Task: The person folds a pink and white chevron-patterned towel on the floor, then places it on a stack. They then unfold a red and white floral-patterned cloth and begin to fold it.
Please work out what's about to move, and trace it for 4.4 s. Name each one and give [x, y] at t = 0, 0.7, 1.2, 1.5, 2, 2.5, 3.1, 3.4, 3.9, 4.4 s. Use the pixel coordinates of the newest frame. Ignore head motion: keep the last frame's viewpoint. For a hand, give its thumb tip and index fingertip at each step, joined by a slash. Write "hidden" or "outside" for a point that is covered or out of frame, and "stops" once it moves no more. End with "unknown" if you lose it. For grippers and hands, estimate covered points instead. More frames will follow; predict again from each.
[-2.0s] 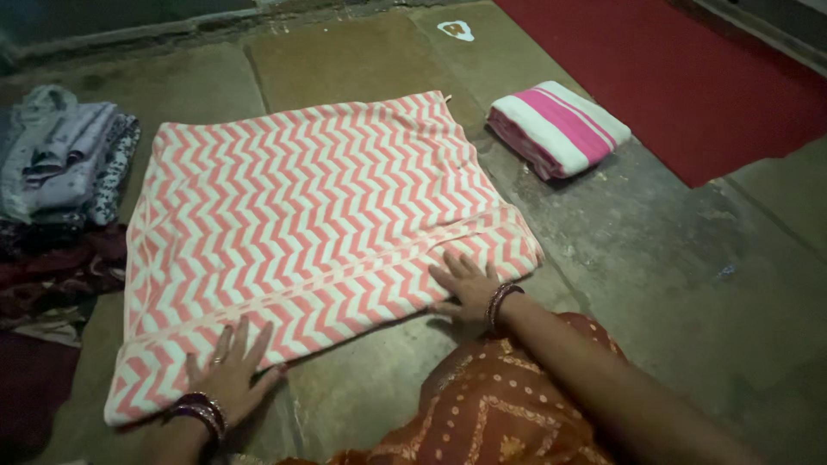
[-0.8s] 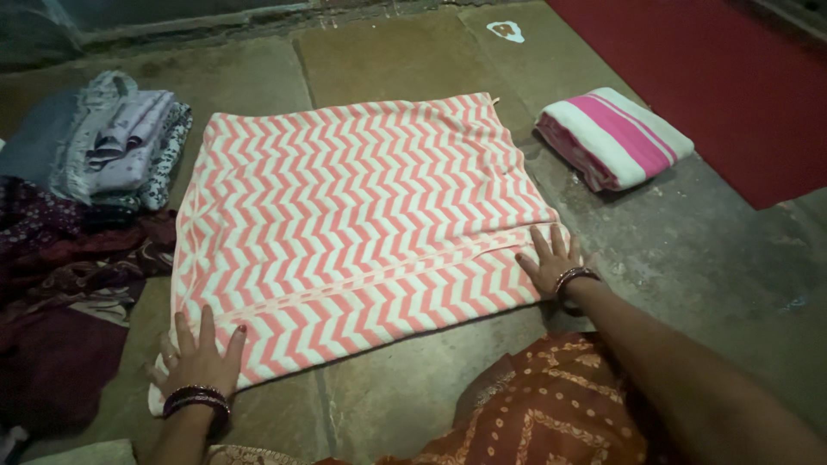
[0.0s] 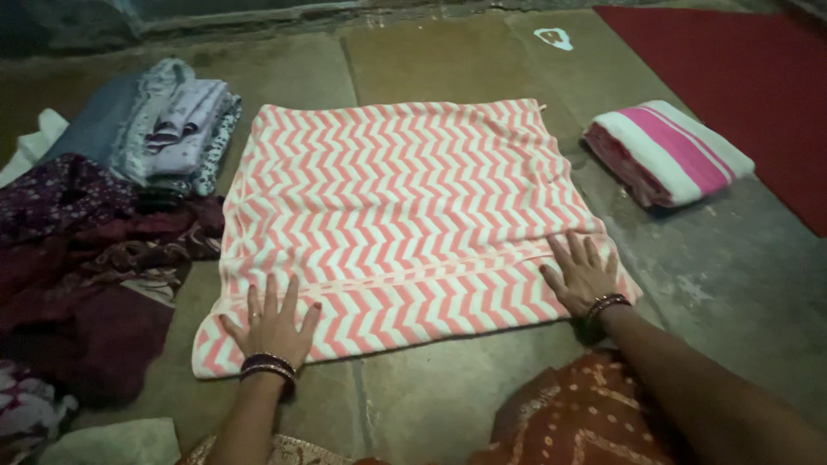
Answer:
pink and white chevron towel: [407, 226] [407, 226] [407, 226] [413, 232] [413, 230] [409, 233] [409, 233] [409, 233] [406, 239] [406, 246]
left hand: [314, 312]/[289, 278] [262, 305]/[225, 276] [289, 309]/[278, 288] [286, 309]/[273, 299] [272, 297]/[264, 294] [377, 314]/[365, 273] [282, 320]/[261, 285] [273, 352]/[239, 305] [241, 363]/[258, 321] [208, 384]/[235, 362]
right hand: [546, 273]/[554, 239] [586, 255]/[604, 231] [546, 268]/[549, 247] [561, 269]/[569, 259] [572, 257]/[577, 250] [494, 284]/[496, 248] [571, 285]/[567, 264] [553, 304]/[568, 250] [576, 301]/[558, 268] [605, 301]/[581, 288]

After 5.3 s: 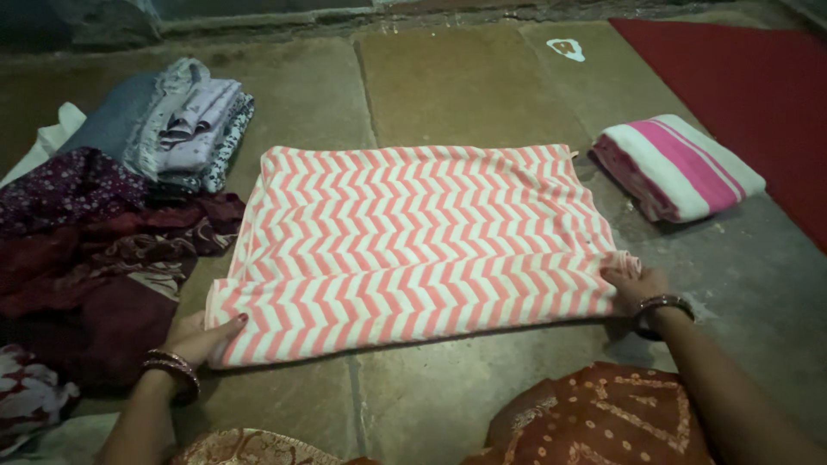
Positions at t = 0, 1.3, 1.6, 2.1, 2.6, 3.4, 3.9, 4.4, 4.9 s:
pink and white chevron towel: [420, 251] [423, 251] [426, 251] [422, 249] [422, 254] [423, 251] [427, 253] [401, 285] [400, 296]
left hand: [241, 316]/[237, 318] [353, 291]/[351, 256] [381, 315]/[369, 273] [278, 306]/[242, 283] [360, 309]/[341, 269] [287, 360]/[288, 306] [253, 342]/[278, 306] [192, 329]/[201, 316] [231, 325]/[221, 332]
right hand: [606, 275]/[618, 282] [488, 286]/[479, 253] [489, 294]/[491, 260] [572, 277]/[591, 253] [484, 300]/[482, 263] [557, 335]/[550, 272] [576, 316]/[559, 281] [617, 286]/[625, 272] [580, 268]/[615, 248]

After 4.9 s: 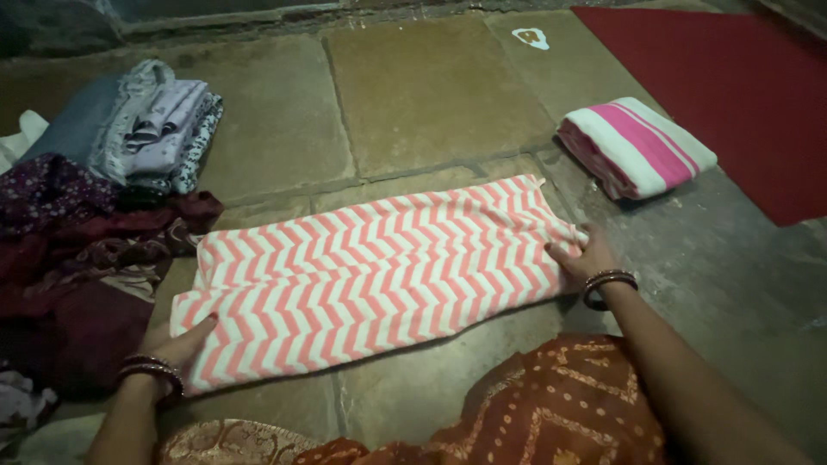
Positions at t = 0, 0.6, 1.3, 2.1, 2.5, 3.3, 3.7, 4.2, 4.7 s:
pink and white chevron towel: [377, 282] [378, 279] [381, 280] [382, 277] [385, 283] [386, 295] stops
left hand: [211, 320]/[201, 328] [269, 314]/[274, 286] [281, 304]/[248, 280] [261, 373]/[280, 313] [240, 357]/[243, 328] [263, 288]/[256, 267] [382, 290]/[363, 258] [279, 298]/[239, 283] [375, 297]/[350, 264]
right hand: [551, 245]/[583, 224] [490, 249]/[498, 218] [520, 250]/[532, 222] [529, 288]/[510, 247] [555, 277]/[545, 264] [510, 243]/[508, 218] [423, 271]/[425, 241] [522, 242]/[537, 220] [562, 242]/[582, 259]

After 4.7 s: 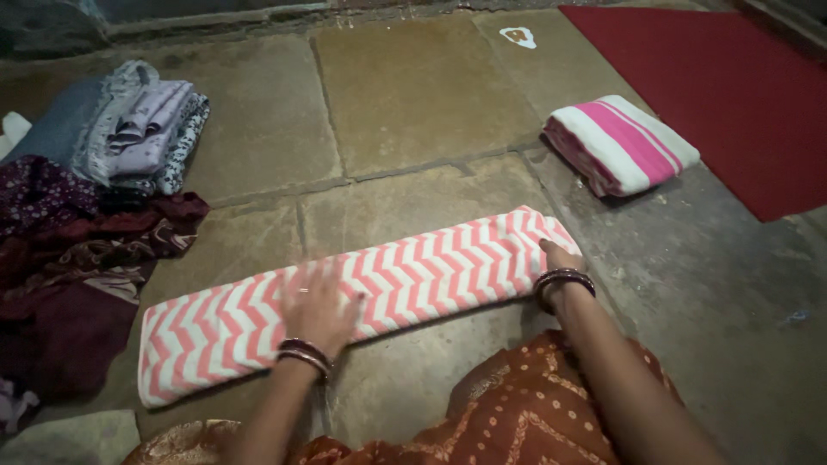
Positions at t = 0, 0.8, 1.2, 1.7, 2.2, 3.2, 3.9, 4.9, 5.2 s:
pink and white chevron towel: [364, 294] [345, 295] [301, 311] [295, 314] [360, 278] [343, 316] [345, 299] [371, 274] [380, 277]
left hand: [354, 298]/[329, 264] [391, 318]/[364, 281] [317, 285]/[316, 275] [342, 302]/[321, 282] [318, 265]/[371, 266] [339, 319]/[323, 279] [300, 309]/[303, 307] [365, 268]/[350, 233] [374, 284]/[355, 243]
right hand: [544, 241]/[565, 257] [480, 236]/[481, 236] [360, 341]/[358, 290] [417, 281]/[426, 280] [382, 324]/[387, 259] [349, 311]/[352, 266] [401, 315]/[425, 280] [409, 258]/[422, 229] [384, 285]/[391, 242]

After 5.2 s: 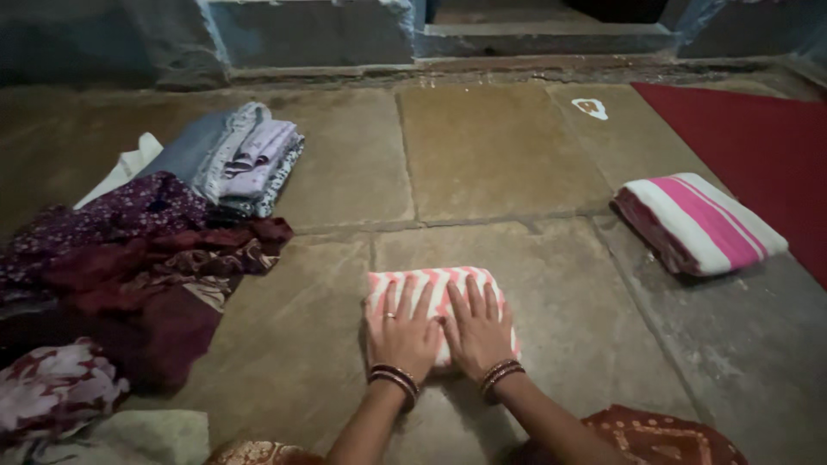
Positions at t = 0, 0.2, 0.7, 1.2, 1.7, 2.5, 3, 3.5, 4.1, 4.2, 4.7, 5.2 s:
pink and white chevron towel: [439, 316] [429, 316] [433, 323] [418, 338] [465, 311] [430, 268] [421, 252] [417, 266] [390, 323] [386, 324] [378, 321] [418, 234]
left hand: [434, 322]/[422, 281] [415, 314]/[367, 284] [480, 353]/[457, 289] [429, 378]/[440, 312] [415, 361]/[389, 309] [383, 298]/[380, 233] [372, 256]/[367, 219] [367, 278]/[372, 270] [370, 408]/[381, 402] [366, 415]/[379, 401] [412, 400]/[404, 328] [383, 284]/[384, 244]
right hand: [441, 325]/[452, 283] [437, 367]/[452, 297] [495, 318]/[479, 316] [474, 351]/[482, 301] [599, 283]/[607, 294] [476, 303]/[485, 270] [496, 233]/[494, 206] [507, 265]/[499, 252] [482, 331]/[454, 318] [482, 332]/[464, 325] [458, 303]/[430, 283] [526, 232]/[525, 221]

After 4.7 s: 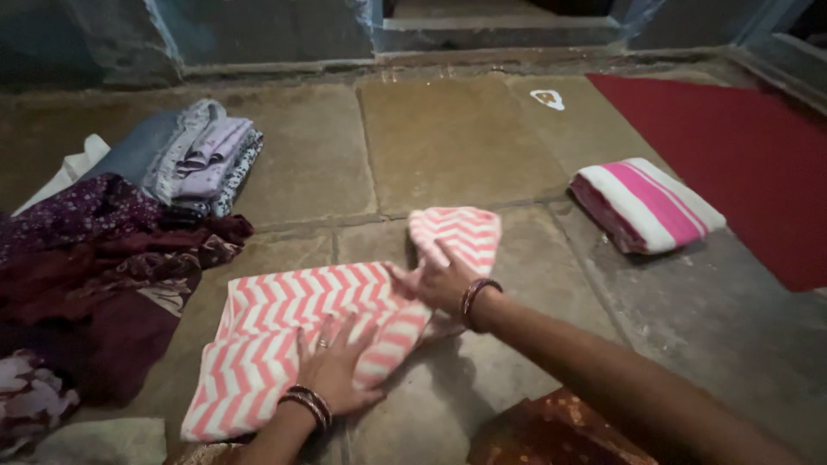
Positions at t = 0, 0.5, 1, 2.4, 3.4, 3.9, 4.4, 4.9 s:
pink and white chevron towel: [346, 320] [386, 230] [393, 257] [401, 288] [397, 310] [404, 314] [403, 272] [397, 259]
left hand: [382, 398]/[373, 326] [352, 282]/[352, 241] [345, 308]/[341, 273] [373, 340]/[366, 306] [370, 446]/[365, 407] [333, 455]/[330, 416] [270, 255]/[260, 230] [359, 284]/[339, 255]
right hand: [427, 298]/[398, 279] [493, 224]/[491, 213] [490, 276]/[494, 267] [473, 330]/[463, 285] [528, 390]/[529, 368] [555, 385]/[540, 360] [540, 191]/[541, 171] [462, 275]/[465, 243]

